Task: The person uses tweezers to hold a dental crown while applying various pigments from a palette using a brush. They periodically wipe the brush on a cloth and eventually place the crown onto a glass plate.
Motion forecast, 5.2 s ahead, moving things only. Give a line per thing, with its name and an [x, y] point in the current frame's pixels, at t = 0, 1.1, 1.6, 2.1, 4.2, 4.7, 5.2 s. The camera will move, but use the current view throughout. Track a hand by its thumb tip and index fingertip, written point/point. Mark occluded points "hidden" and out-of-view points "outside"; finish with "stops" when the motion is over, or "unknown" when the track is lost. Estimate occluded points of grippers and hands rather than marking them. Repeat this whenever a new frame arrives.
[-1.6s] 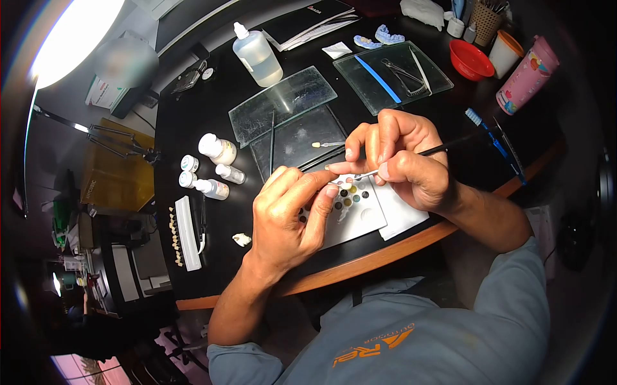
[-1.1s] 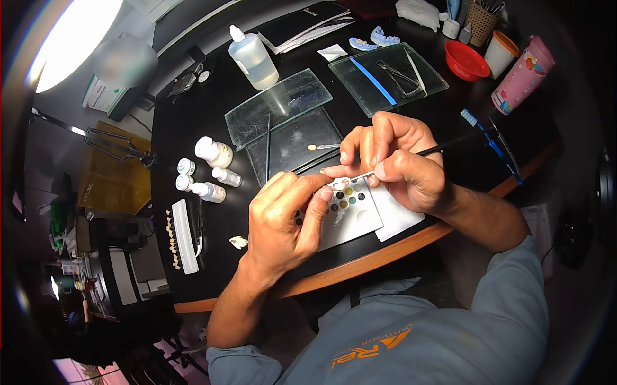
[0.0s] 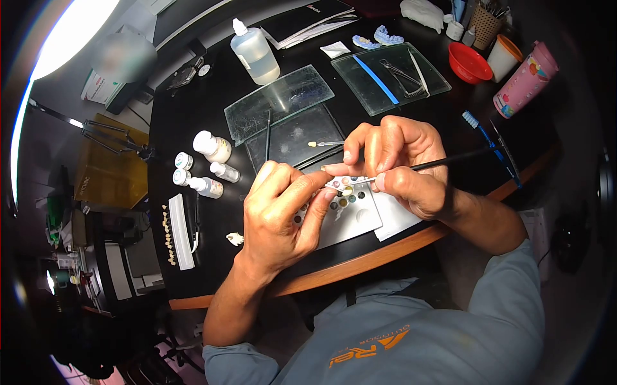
small ivory dental crown: [346, 191] [344, 189] [344, 189] [309, 166] hidden [288, 148] [292, 153]
metal tweezers: [333, 188] [330, 186] [330, 186] [296, 166] hidden [275, 150] [280, 155]
black swing-arm desk lamp: [69, 34] [69, 34] [69, 34] [69, 34] hidden hidden [85, 159]
left hand: [330, 190]/[328, 180] [329, 191]/[325, 185] [329, 190]/[325, 185] [293, 170]/[298, 154] unknown
right hand: [379, 176]/[390, 173] [377, 178]/[388, 176] [381, 176]/[389, 177] [375, 160]/[380, 158] unknown

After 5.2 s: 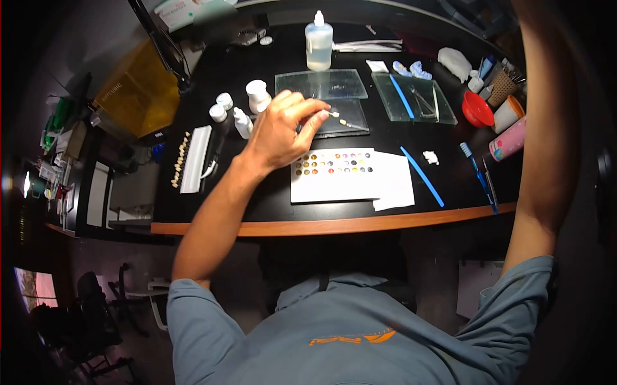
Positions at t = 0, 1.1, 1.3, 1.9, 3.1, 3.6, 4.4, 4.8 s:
thin black-handled paintbrush: hidden [381, 144] [382, 150] [382, 163] [382, 163] [385, 165] [383, 171] [382, 170]
small ivory dental crown: [335, 115] [333, 151] [333, 150] [334, 151] [337, 152] [339, 154] stops
metal tweezers: [326, 113] [325, 145] [325, 144] [326, 145] [305, 137] [306, 139] stops
black swing-arm desk lamp: [162, 46] [178, 53] stops
left hand: [323, 116]/[325, 111] [322, 148]/[328, 137] [321, 146]/[330, 135] [321, 148]/[330, 137] [326, 151]/[332, 141] [323, 152]/[334, 138] [324, 154]/[329, 143] [324, 155]/[329, 143]

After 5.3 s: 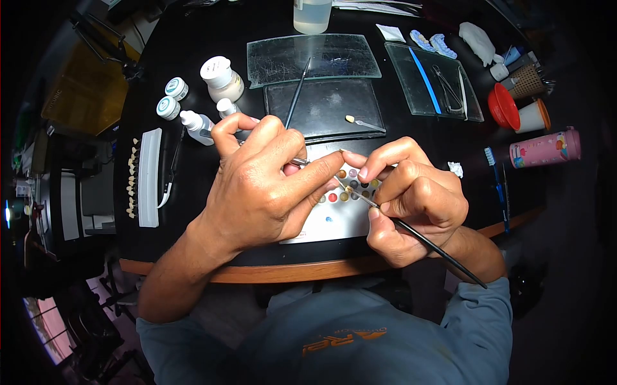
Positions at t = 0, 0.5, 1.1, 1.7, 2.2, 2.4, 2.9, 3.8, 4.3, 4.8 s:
metal tweezers: [301, 163] [300, 162] [299, 162] [294, 159] [293, 159] [292, 160] [291, 160] [337, 175] stops
left hand: [326, 183]/[332, 167] [326, 185]/[334, 166] [326, 186]/[334, 166] [328, 185]/[340, 164] [330, 186]/[338, 167] [331, 187]/[340, 167] [329, 189]/[341, 169] [337, 190]/[347, 167] stops

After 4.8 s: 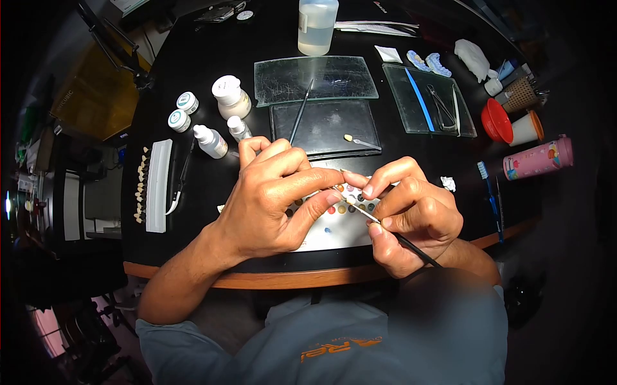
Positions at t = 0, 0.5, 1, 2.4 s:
thin black-handled paintbrush: [405, 243] [407, 241] [408, 241] [418, 152]
small ivory dental crown: [351, 199] [349, 202] [350, 203] [317, 155]
metal tweezers: [335, 189] [336, 190] [337, 191] [303, 152]
left hand: [338, 200]/[344, 184] [337, 200]/[344, 183] [337, 201]/[343, 183] [298, 156]/[296, 143]
right hand: [371, 223]/[392, 228] [370, 223]/[393, 226] [372, 221]/[393, 226] [377, 121]/[379, 129]

